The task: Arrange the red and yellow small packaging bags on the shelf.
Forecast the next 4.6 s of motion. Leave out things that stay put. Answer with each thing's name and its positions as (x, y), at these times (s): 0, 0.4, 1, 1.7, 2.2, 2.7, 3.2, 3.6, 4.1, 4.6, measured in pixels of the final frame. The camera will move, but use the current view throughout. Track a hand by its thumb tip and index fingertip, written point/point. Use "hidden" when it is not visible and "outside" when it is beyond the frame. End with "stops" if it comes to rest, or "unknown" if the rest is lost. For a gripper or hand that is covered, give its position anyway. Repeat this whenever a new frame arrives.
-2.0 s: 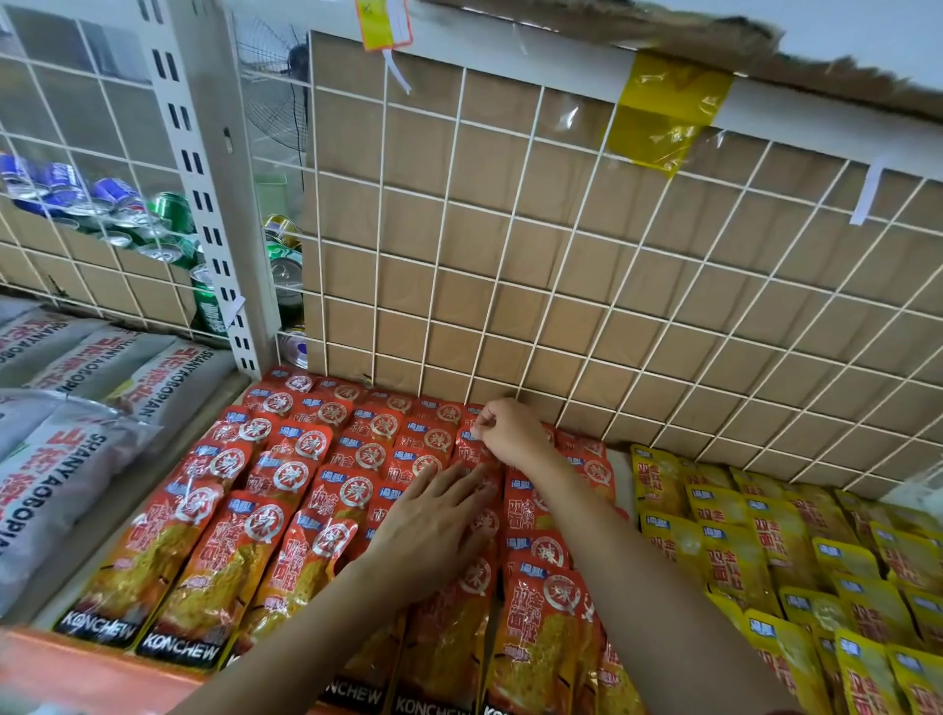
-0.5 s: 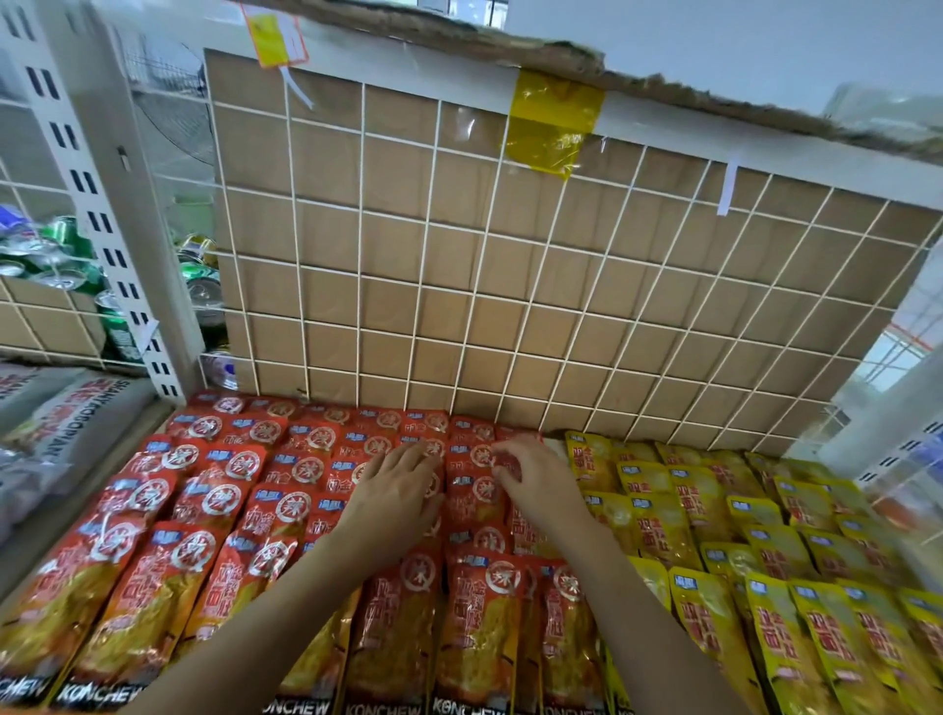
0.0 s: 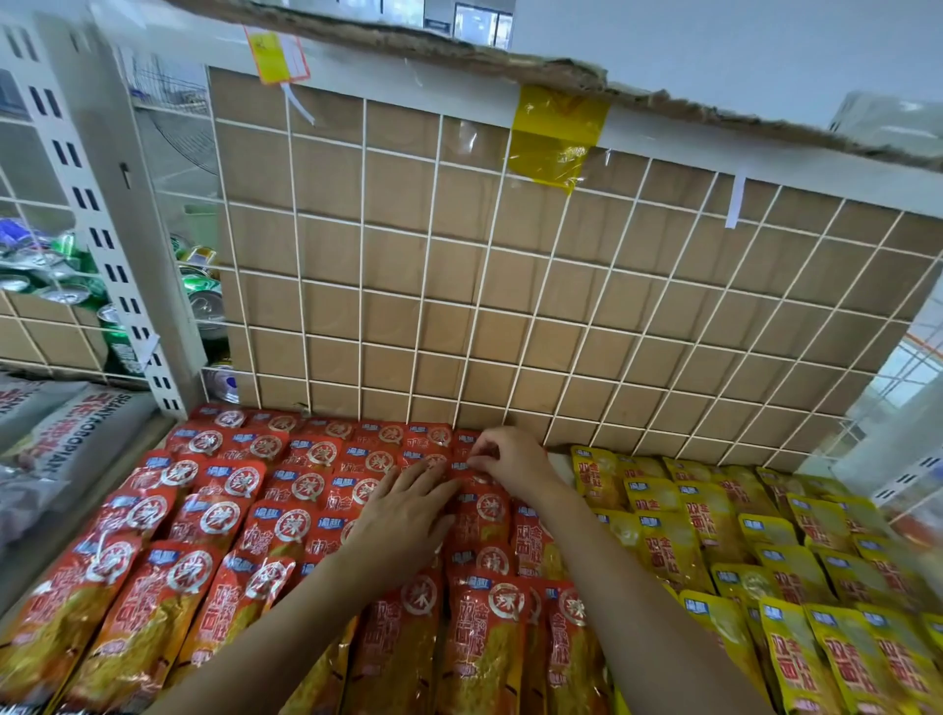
red snack packet: (483, 649) (483, 649) (483, 649) (483, 649) (483, 649) (480, 665) (490, 658) (490, 651) (472, 650) (466, 664)
red snack packet: (479, 559) (479, 559) (479, 559) (479, 559) (479, 559) (479, 558) (477, 549) (475, 546) stops
left hand: (454, 514)/(464, 462) (452, 513)/(463, 458) (447, 506)/(444, 447) (447, 534)/(449, 465) (473, 548)/(473, 519) (470, 539)/(464, 531) (466, 519)/(475, 521) (467, 511)/(476, 517) (465, 510)/(473, 509) (489, 570)/(499, 515)
right hand: (465, 458)/(470, 458) (473, 454)/(476, 458) (483, 459)/(490, 456) (480, 482)/(488, 479) (483, 549)/(506, 549) (497, 579)/(513, 583) (515, 566)/(513, 568) (520, 559)/(514, 553) (482, 551)/(481, 539) (527, 560)/(539, 548)

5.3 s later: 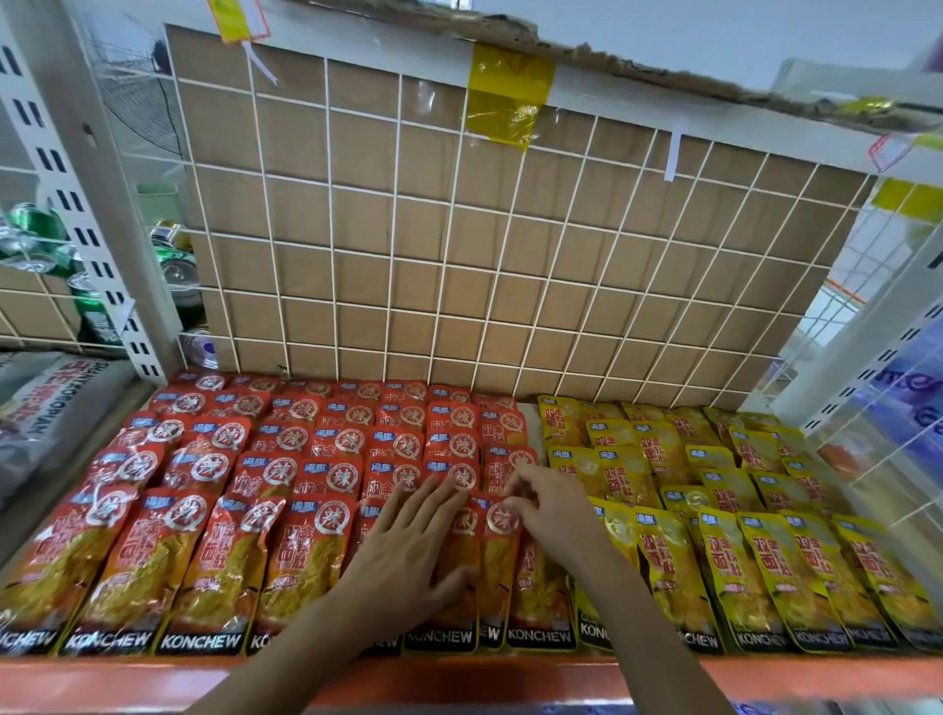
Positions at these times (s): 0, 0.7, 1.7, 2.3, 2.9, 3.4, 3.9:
red snack packet: (497, 572) (529, 574) (519, 578) stops
left hand: (473, 561)/(454, 501) (454, 542)/(420, 493) (345, 510)/(328, 474) (346, 511)/(331, 503) (425, 574)/(402, 511) (444, 606)/(436, 521) (453, 620)/(459, 539)
right hand: (499, 496)/(501, 497) (504, 474)/(499, 453) (426, 533)/(432, 459) (420, 532)/(415, 476) (426, 542)/(436, 462) (446, 496)/(446, 449) (458, 482)/(470, 479)

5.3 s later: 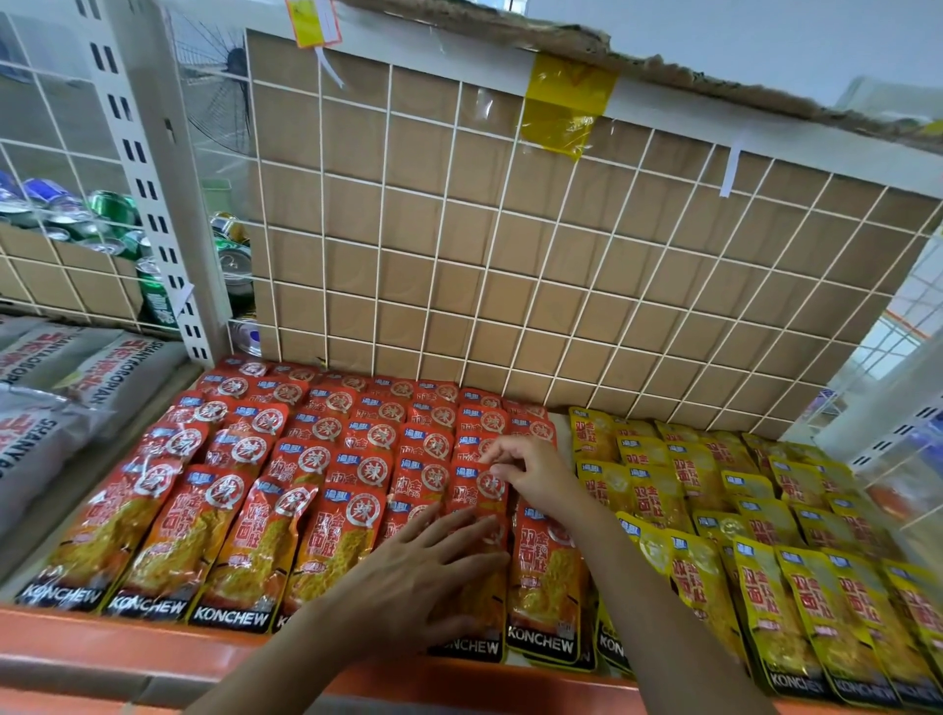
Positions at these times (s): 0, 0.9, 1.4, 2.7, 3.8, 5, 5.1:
red snack packet: (541, 474) (541, 474) (541, 474) (558, 490) (538, 493) (551, 493) (551, 493)
red snack packet: (530, 432) (530, 432) (530, 432) (530, 432) (530, 432) (535, 461) (533, 459)
left hand: (490, 620)/(503, 554) (492, 549)/(507, 487) (522, 535)/(521, 477) (575, 595)/(565, 480) (572, 623)/(575, 565) (585, 559)/(571, 476) (584, 577)/(576, 478)
right hand: (488, 464)/(476, 462) (538, 453)/(534, 447) (541, 515)/(547, 507) (558, 480)/(554, 475) (544, 474)/(541, 468) (543, 454)/(547, 448) (540, 450)/(545, 448)

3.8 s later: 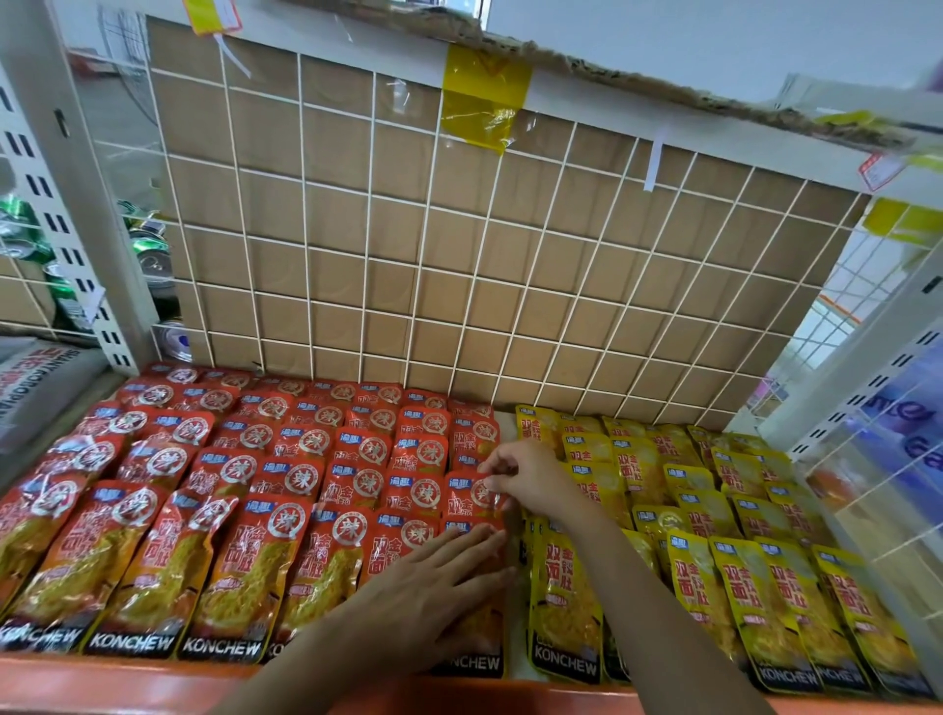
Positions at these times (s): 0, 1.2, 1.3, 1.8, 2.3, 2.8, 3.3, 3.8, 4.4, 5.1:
red snack packet: (473, 441) (473, 462) (471, 461) (473, 457) (472, 459) (472, 461) (479, 456) stops
left hand: (499, 627)/(509, 566) (512, 561)/(507, 475) (511, 579)/(511, 477) (511, 549)/(490, 505) (509, 574)/(512, 485) (509, 573)/(512, 482) (505, 514)/(497, 447) (499, 508)/(498, 443) (496, 501)/(484, 489) (501, 502)/(491, 463)
right hand: (483, 474)/(480, 468) (484, 454)/(489, 447) (481, 450)/(487, 447) (485, 443)/(488, 441) (483, 445)/(486, 443) (484, 449)/(487, 447) (481, 423)/(482, 404) (477, 421)/(482, 416) (473, 446)/(486, 446) (480, 431)/(491, 430)

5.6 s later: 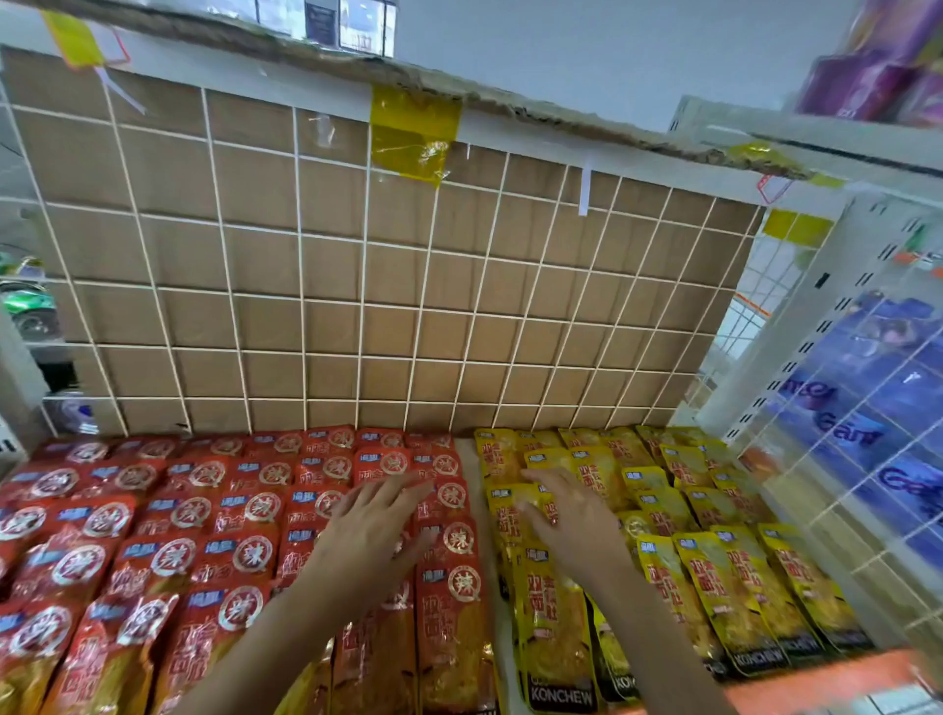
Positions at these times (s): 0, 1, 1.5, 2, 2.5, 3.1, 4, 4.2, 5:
yellow snack packet: (554, 627) (554, 627) (554, 627) (554, 627) (554, 627) (554, 627) (546, 625) (545, 621) (539, 596)
yellow snack packet: (514, 516) (514, 516) (514, 516) (504, 512) (499, 502) (514, 498) (514, 487) (514, 487) (510, 467)
left hand: (449, 523)/(436, 470) (511, 504)/(501, 449) (524, 513)/(510, 471) (499, 475)/(498, 467) (489, 449)/(494, 442) (520, 478)/(520, 473) (509, 527)/(514, 524) (511, 524)/(516, 522) (487, 470)/(494, 463)
right hand: (514, 495)/(518, 468) (597, 520)/(591, 483) (572, 524)/(550, 502) (567, 500)/(546, 493) (559, 501)/(546, 471) (571, 500)/(552, 482) (554, 543)/(533, 524) (556, 540)/(535, 526) (534, 517)/(526, 508)

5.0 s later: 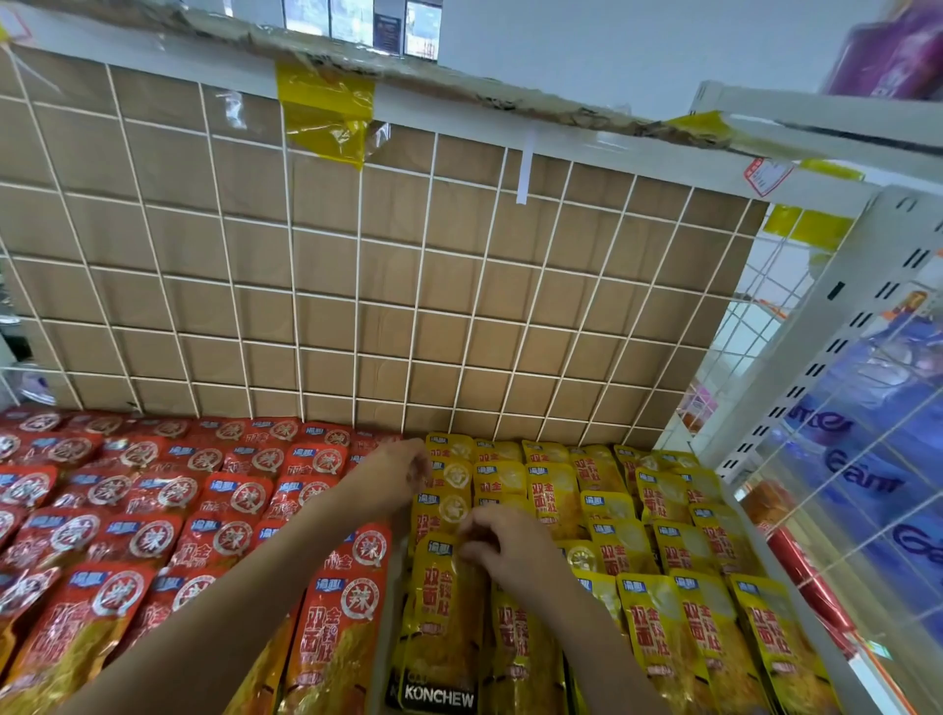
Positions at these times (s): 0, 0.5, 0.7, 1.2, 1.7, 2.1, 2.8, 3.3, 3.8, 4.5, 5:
yellow snack packet: (443, 622) (446, 597) (443, 596) (443, 629) (440, 659) stops
left hand: (423, 476)/(430, 470) (420, 471)/(430, 470) (421, 471)/(431, 470) (435, 497)/(445, 496) (433, 523)/(446, 505) (433, 527)/(442, 510) (440, 544)/(439, 482) (423, 531)/(412, 494) (435, 496)/(440, 476) (458, 474)/(449, 436) (487, 521)/(473, 459)
right hand: (456, 533)/(452, 523) (458, 514)/(450, 503) (458, 511)/(449, 498) (459, 537)/(448, 529) (447, 560)/(439, 543) (447, 564)/(444, 548) (463, 558)/(458, 525) (452, 596)/(460, 519) (457, 592)/(461, 517) (509, 556)/(500, 501) (524, 505)/(527, 487)

